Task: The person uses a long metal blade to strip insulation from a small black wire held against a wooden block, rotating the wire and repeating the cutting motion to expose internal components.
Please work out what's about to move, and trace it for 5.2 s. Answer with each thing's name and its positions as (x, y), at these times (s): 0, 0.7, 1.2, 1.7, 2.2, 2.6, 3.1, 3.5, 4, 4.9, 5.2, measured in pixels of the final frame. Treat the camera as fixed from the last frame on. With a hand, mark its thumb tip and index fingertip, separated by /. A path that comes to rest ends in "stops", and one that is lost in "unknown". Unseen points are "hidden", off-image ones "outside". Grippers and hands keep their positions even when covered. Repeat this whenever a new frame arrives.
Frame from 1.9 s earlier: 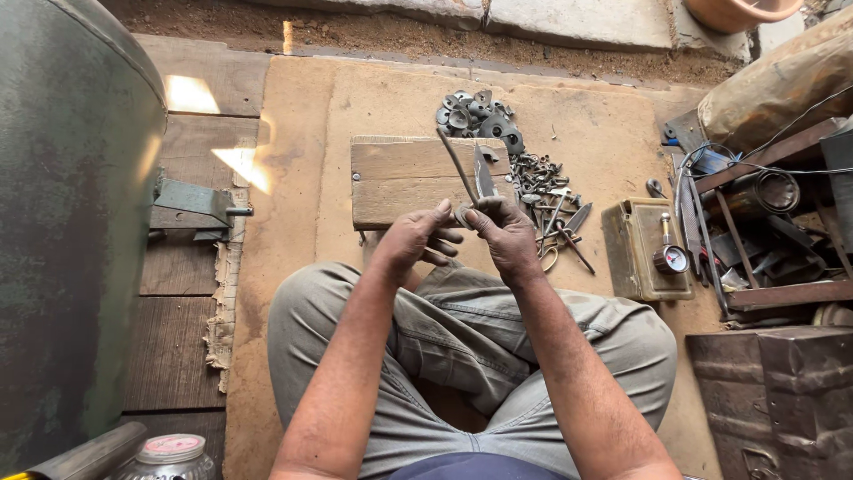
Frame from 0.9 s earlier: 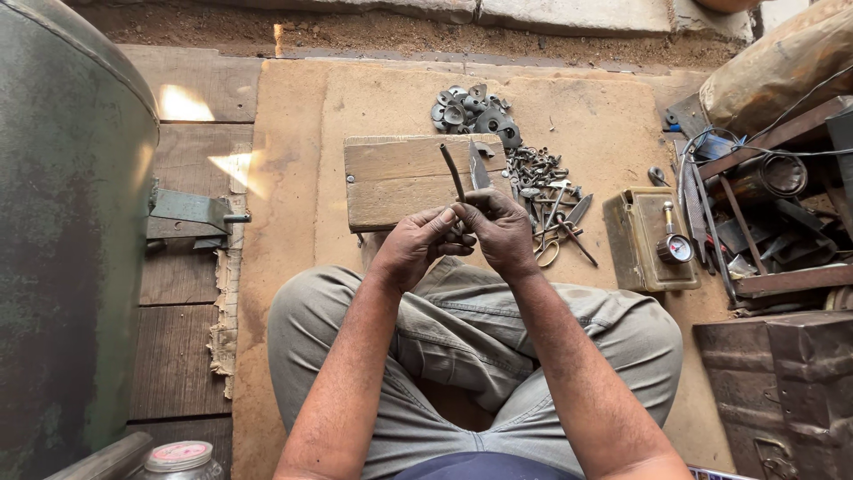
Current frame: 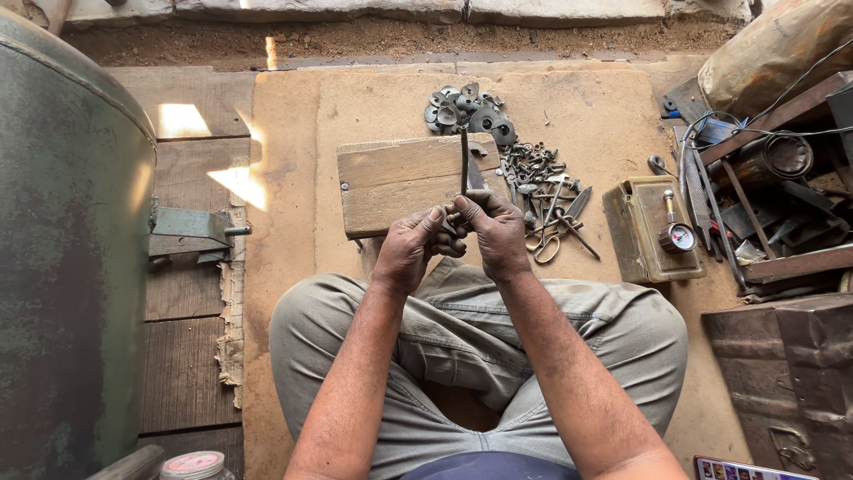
bent metal hook rod: (464, 167) (492, 191) (489, 198) (465, 220) (460, 223) (451, 223) (453, 211) (447, 217) (455, 212) (484, 196) (486, 209)
gray metal washer: (449, 221) (454, 212) (449, 211) (449, 213) (431, 205) (419, 208) (428, 195) (431, 193) (432, 196) (451, 227) (444, 234)
left hand: (434, 212)/(456, 213) (444, 219)/(450, 209) (439, 216)/(446, 209) (433, 209)/(438, 208) (418, 204)/(426, 202) (431, 206)/(431, 198) (421, 203)/(432, 196) (419, 202)/(427, 195) (436, 214)/(431, 189) (448, 232)/(447, 218) (449, 238)/(454, 227)
right hand: (462, 201)/(458, 200) (477, 203)/(468, 210) (465, 216)/(455, 205) (464, 216)/(466, 205) (450, 227)/(458, 206) (445, 230)/(443, 231) (456, 219)/(448, 223) (457, 220)/(437, 229) (459, 219)/(457, 216) (472, 204)/(467, 217) (498, 167)/(488, 191)

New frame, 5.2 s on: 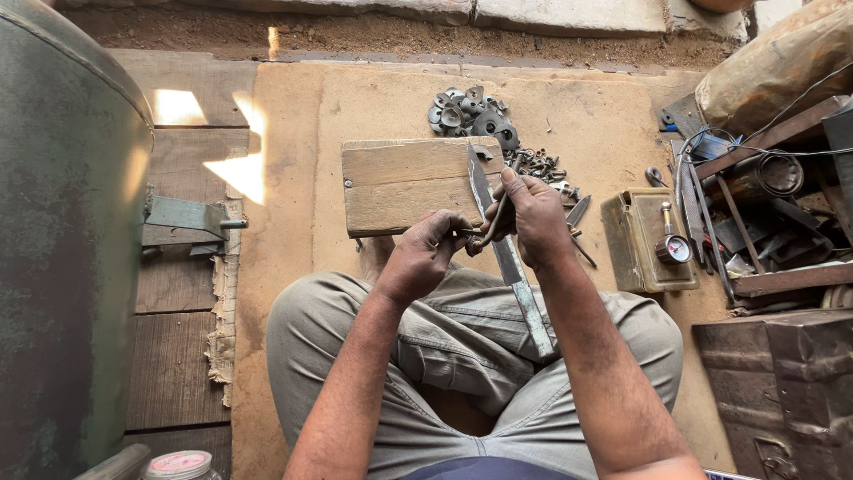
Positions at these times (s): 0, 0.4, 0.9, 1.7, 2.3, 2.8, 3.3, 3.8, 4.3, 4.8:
bent metal hook rod: (497, 213) (570, 223) (566, 211) hidden hidden hidden hidden hidden hidden hidden
gray metal washer: (453, 236) (416, 217) (462, 184) hidden hidden hidden hidden hidden hidden hidden
bent dark rod with black washer: hidden hidden hidden (509, 196) (509, 196) (509, 196) (503, 204) (557, 158) (519, 186) (452, 158)
left hand: (458, 241)/(464, 230) (421, 211)/(424, 198) (476, 184)/(469, 177) (478, 94)/(481, 95) (533, 169)/(531, 157) (438, 171)/(428, 162) (439, 177)/(429, 173) (439, 176)/(430, 168) (499, 181)/(506, 157) (446, 167)/(440, 168)
right hand: (512, 173)/(500, 195) (581, 183)/(565, 202) (567, 185)/(556, 200) (594, 173)/(577, 184) (620, 202)/(618, 205) (593, 198)/(592, 190) (516, 227)/(504, 217) (570, 183)/(561, 178) (547, 181)/(527, 176) (537, 203)/(532, 204)

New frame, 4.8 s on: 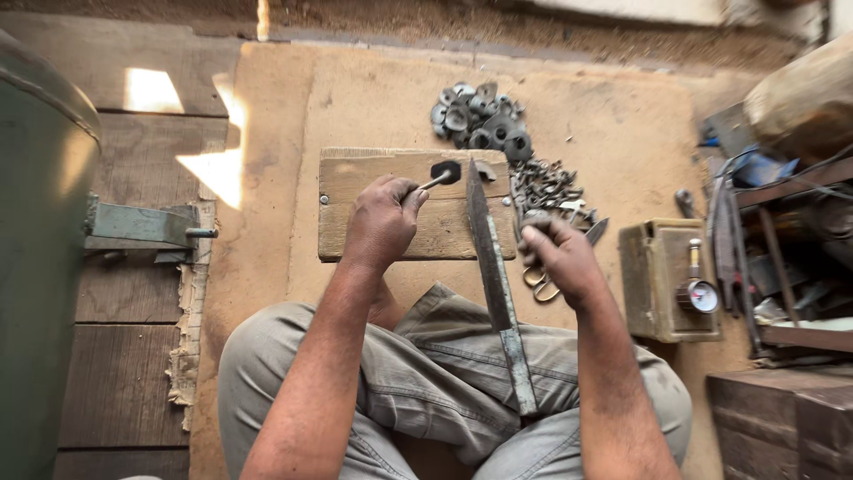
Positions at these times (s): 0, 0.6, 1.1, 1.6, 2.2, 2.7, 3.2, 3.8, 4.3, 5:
bent dark rod with black washer: (431, 183) (432, 230) (426, 232) (432, 219) (443, 204) (444, 201) (444, 201) (451, 203) stops
long metal blade: (497, 287) (499, 281) (462, 218) (450, 203) (458, 190) (455, 187) (454, 200) (478, 260) (478, 259) (467, 211)
left hand: (422, 193)/(418, 192) (422, 240)/(417, 237) (420, 238)/(405, 221) (425, 230)/(425, 205) (426, 200)/(434, 200) (431, 205)/(437, 195) (430, 208)/(434, 205) (442, 207)/(441, 205) (441, 215)/(445, 212) (446, 203)/(441, 207)
right hand: (528, 233)/(523, 231) (504, 304)/(503, 300) (470, 250)/(478, 251) (457, 238)/(470, 233) (464, 226)/(476, 225) (462, 226)/(473, 225) (461, 233)/(472, 229) (489, 301)/(496, 284) (496, 303)/(497, 292) (478, 231)/(484, 225)

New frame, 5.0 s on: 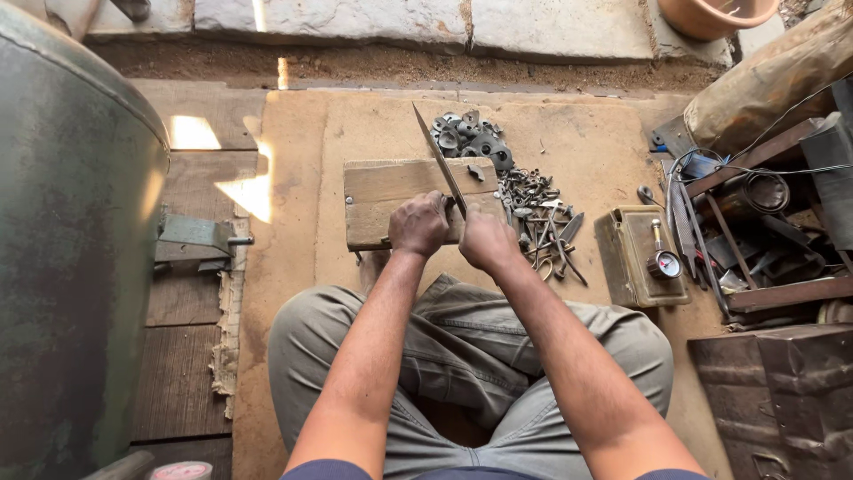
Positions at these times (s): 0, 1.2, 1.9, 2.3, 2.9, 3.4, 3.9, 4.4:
long metal blade: (461, 207) (459, 208) (468, 251) (468, 240) (478, 225) (461, 214) (466, 239) (468, 236)
right hand: (471, 223)/(476, 219) (455, 229)/(461, 238) (462, 273)/(467, 280) (459, 263)/(461, 270) (471, 248)/(474, 259) (463, 240)/(474, 243) (469, 268)/(478, 267) (467, 258)/(476, 263)

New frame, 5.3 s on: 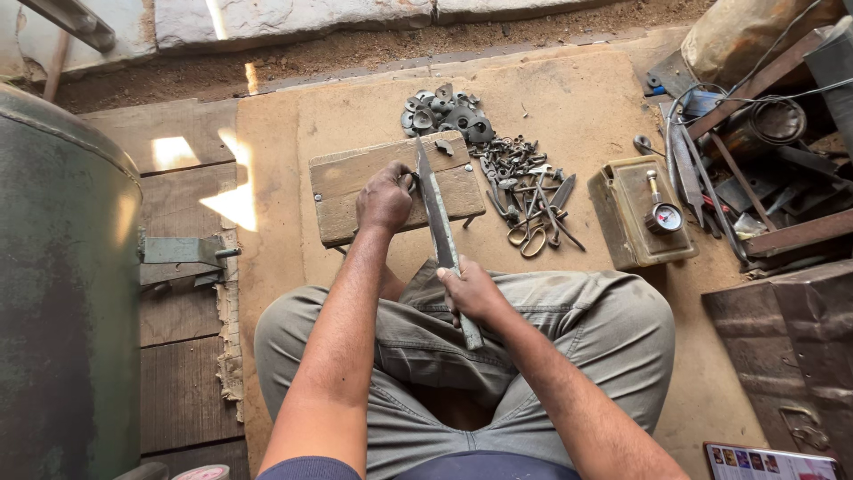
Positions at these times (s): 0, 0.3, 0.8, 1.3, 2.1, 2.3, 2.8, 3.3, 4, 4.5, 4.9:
bent dark rod with black washer: (412, 181) (410, 182) (409, 191) (410, 204) (414, 229) (414, 214) (413, 237) (414, 231) (407, 221) (389, 181) (398, 194)
long metal blade: (445, 247) (432, 208) (432, 215) (435, 232) (444, 240) (453, 253) (441, 222) (436, 221) (452, 219) (457, 204) (455, 211)
left hand: (406, 175)/(407, 174) (408, 176)/(409, 176) (409, 187)/(405, 186) (404, 204)/(406, 198) (398, 211)/(403, 216) (399, 210)/(406, 212) (409, 213)/(409, 212) (406, 205)/(405, 205) (397, 200)/(404, 195) (392, 190)/(387, 176) (405, 193)/(407, 181)
right hand: (440, 271)/(446, 278) (425, 233)/(431, 242) (429, 240)/(437, 247) (438, 256)/(451, 253) (451, 269)/(464, 272) (457, 285)/(472, 286) (441, 240)/(457, 247) (432, 243)/(445, 252) (450, 254)/(453, 260) (453, 244)/(453, 251) (452, 246)/(450, 251)

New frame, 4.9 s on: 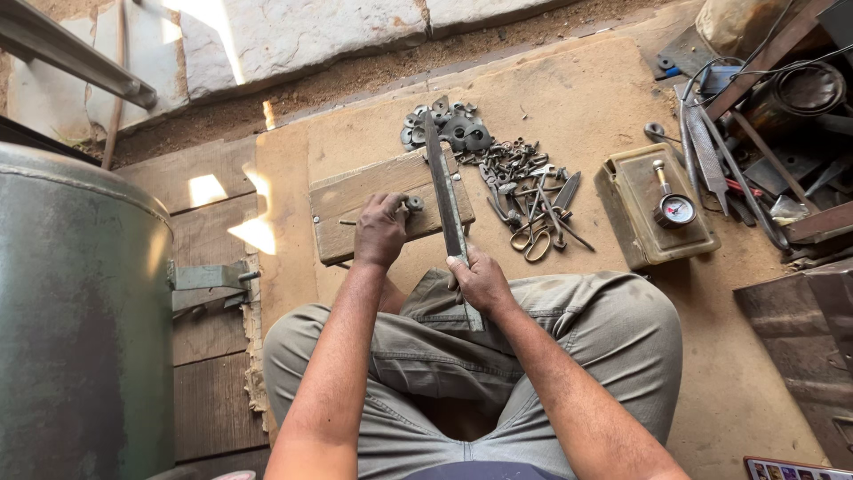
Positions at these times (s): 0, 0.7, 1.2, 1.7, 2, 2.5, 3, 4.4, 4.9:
long metal blade: (452, 224) (450, 228) (448, 224) (403, 183) (395, 183) (394, 198) (420, 239) (390, 206) (391, 207)
left hand: (404, 210)/(405, 199) (386, 216)/(380, 216) (399, 232)/(396, 242) (394, 231)/(396, 241) (394, 230)/(396, 240) (392, 226)/(398, 240) (396, 227)/(401, 241) (399, 236)/(404, 246) (400, 233)/(411, 247)
right hand: (450, 259)/(450, 265) (451, 262)/(453, 268) (451, 257)/(456, 243) (409, 209)/(410, 159) (405, 212)/(403, 162) (407, 225)/(402, 175) (437, 269)/(429, 217) (406, 233)/(391, 185) (406, 235)/(395, 189)

